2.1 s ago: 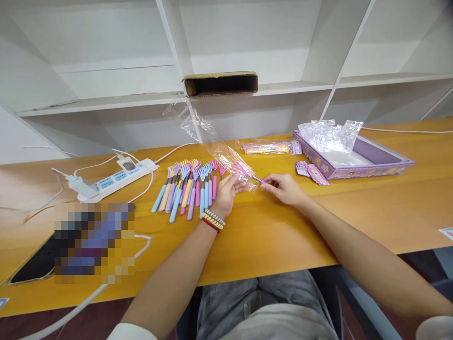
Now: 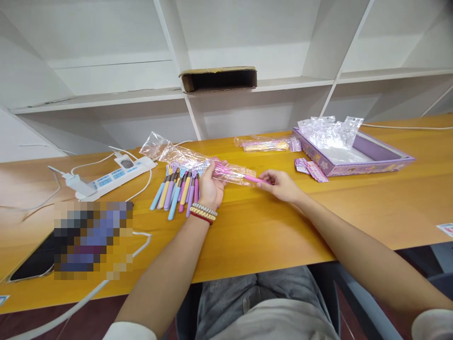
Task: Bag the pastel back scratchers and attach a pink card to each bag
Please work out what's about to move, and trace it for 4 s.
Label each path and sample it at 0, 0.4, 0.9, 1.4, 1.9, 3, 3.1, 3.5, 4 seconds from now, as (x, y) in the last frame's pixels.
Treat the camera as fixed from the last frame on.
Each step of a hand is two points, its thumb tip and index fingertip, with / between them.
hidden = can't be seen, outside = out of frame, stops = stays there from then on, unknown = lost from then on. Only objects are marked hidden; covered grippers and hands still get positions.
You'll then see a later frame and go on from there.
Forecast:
pink back scratcher: (239, 176) (241, 175) (235, 175) (233, 172) (230, 173) (238, 180) (242, 184) (247, 194) (243, 193)
clear plastic bag: (198, 161) (206, 162) (214, 168) (222, 169) (226, 174) (238, 179) (243, 184) (248, 194) (243, 195)
left hand: (216, 162)/(220, 162) (227, 165)/(228, 167) (220, 163)/(223, 166) (238, 169)/(238, 172) (232, 168)/(236, 171) (250, 179)/(247, 184) (252, 182)/(248, 186) (256, 193)/(251, 189) (251, 192)/(244, 187)
right hand: (259, 185)/(260, 181) (257, 184)/(260, 183) (263, 192)/(261, 179) (258, 193)/(260, 181) (260, 192)/(261, 181) (262, 210)/(249, 177) (264, 211)/(248, 179) (262, 207)/(249, 183) (260, 209)/(248, 193)

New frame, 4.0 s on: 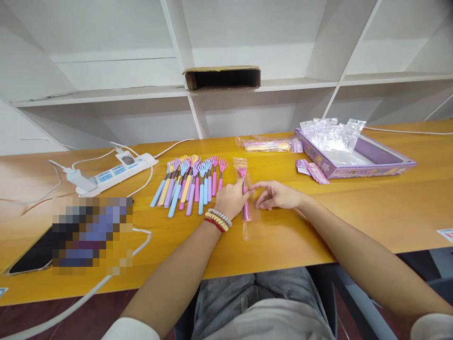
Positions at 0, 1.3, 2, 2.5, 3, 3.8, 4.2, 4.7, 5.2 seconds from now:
pink back scratcher: (244, 193) (249, 195) (255, 197) stops
clear plastic bag: (244, 195) (249, 193) (257, 195) stops
left hand: (251, 192)/(245, 187) (252, 192)/(258, 192) (258, 216)/(263, 197) stops
right hand: (261, 209)/(249, 192) (254, 219)/(252, 221) (256, 223)/(268, 209) (262, 219)/(266, 208) stops

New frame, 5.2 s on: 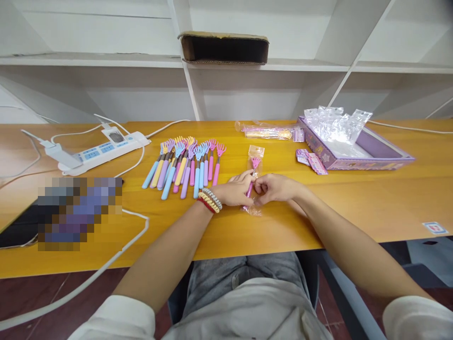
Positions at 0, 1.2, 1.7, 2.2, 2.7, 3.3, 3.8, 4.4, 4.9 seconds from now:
pink back scratcher: (251, 183) (249, 184) (249, 198) (249, 197) (249, 197) (249, 197) (250, 198) (250, 203) (251, 204)
clear plastic bag: (253, 181) (251, 181) (252, 196) (251, 195) (251, 195) (252, 197) (253, 198) (253, 203) (254, 204)
pink card: hidden hidden hidden (312, 156) (274, 149) (270, 148) (263, 153) (264, 150) (258, 148)
left hand: (253, 205)/(257, 186) (255, 187)/(260, 183) (257, 186)/(259, 183) (251, 175)/(249, 167) (244, 158)/(241, 155) (242, 161)/(246, 151) (247, 158)/(248, 152) (245, 151)/(244, 150) (249, 152)/(249, 151)
right hand: (258, 205)/(263, 196) (272, 169)/(270, 170) (308, 163)/(315, 158) (310, 159)/(315, 159) (270, 153)/(272, 154) (268, 150)/(273, 151) (254, 162)/(259, 151) (266, 151)/(261, 147) (259, 152)/(263, 151)

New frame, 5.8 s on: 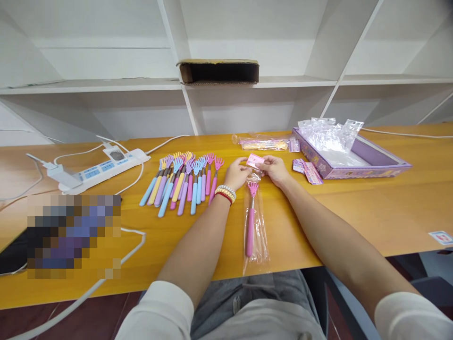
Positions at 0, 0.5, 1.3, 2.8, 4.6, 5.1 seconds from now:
pink card: (255, 161) (255, 161) (257, 168) (254, 175) (251, 172) (251, 172)
black smartphone: (25, 243) (25, 243) (25, 243) (25, 243) (25, 243) (38, 233)
left hand: (251, 171)/(249, 160) (253, 172)/(248, 161) (253, 166)/(253, 169) (251, 168)/(252, 168) (27, 305)/(24, 306) (36, 269)/(18, 254)

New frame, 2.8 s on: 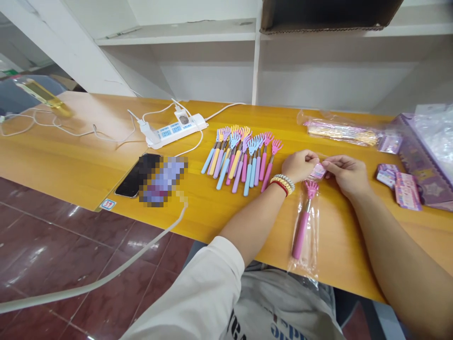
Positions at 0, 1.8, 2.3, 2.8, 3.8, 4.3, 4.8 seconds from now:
pink back scratcher: (304, 218) (304, 210) (304, 210) (304, 211) (303, 210) (301, 208) (299, 210)
clear plastic bag: (306, 221) (305, 214) (305, 214) (305, 214) (304, 213) (303, 210) (302, 211)
black smartphone: (138, 176) (138, 176) (140, 174) (141, 175) (136, 178) (134, 191) (134, 191)
left hand: (317, 160)/(317, 160) (141, 220)/(138, 218) (140, 197)/(129, 182) (140, 193)/(113, 175) (136, 197)/(90, 181) unknown

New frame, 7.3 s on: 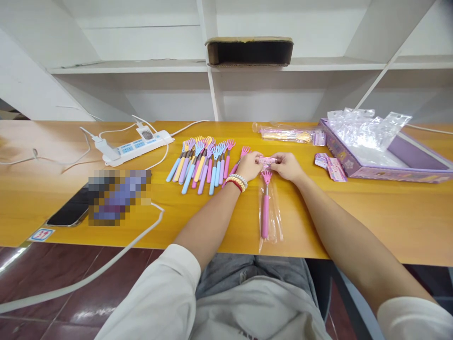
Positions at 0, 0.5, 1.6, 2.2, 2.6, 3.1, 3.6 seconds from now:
pink back scratcher: (266, 202) (270, 201) (286, 166) (287, 161) (274, 150) (284, 136) (284, 136)
clear plastic bag: (269, 202) (272, 201) (286, 169) (287, 163) (276, 151) (286, 136) (286, 136)
pink card: (267, 161) (268, 161) (313, 141) (315, 138) (314, 140) (322, 140) (322, 140)
left hand: (260, 165)/(264, 158) (258, 164)/(262, 154) (257, 192)/(266, 177) (274, 179)/(267, 176) (259, 154)/(252, 148) (271, 144)/(265, 138) (275, 141)/(273, 141)
right hand: (271, 167)/(268, 164) (273, 165)/(268, 160) (317, 147)/(318, 141) (316, 145)/(318, 142) (316, 145)/(321, 142) (284, 156)/(289, 146) (280, 153)/(294, 146)

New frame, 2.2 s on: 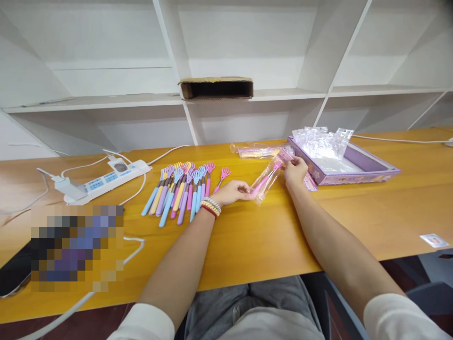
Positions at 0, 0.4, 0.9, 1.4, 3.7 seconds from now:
pink back scratcher: (266, 178) (253, 168) (260, 155) stops
clear plastic bag: (266, 179) (254, 169) (262, 155) stops
left hand: (254, 198)/(248, 196) (238, 175)/(231, 169) (249, 163)/(243, 158) (252, 160)/(251, 160) (248, 176)/(249, 172)
right hand: (287, 161)/(289, 158) (287, 161)/(292, 158) (263, 174)/(265, 163) (258, 171)/(270, 163) (251, 199)/(250, 177)

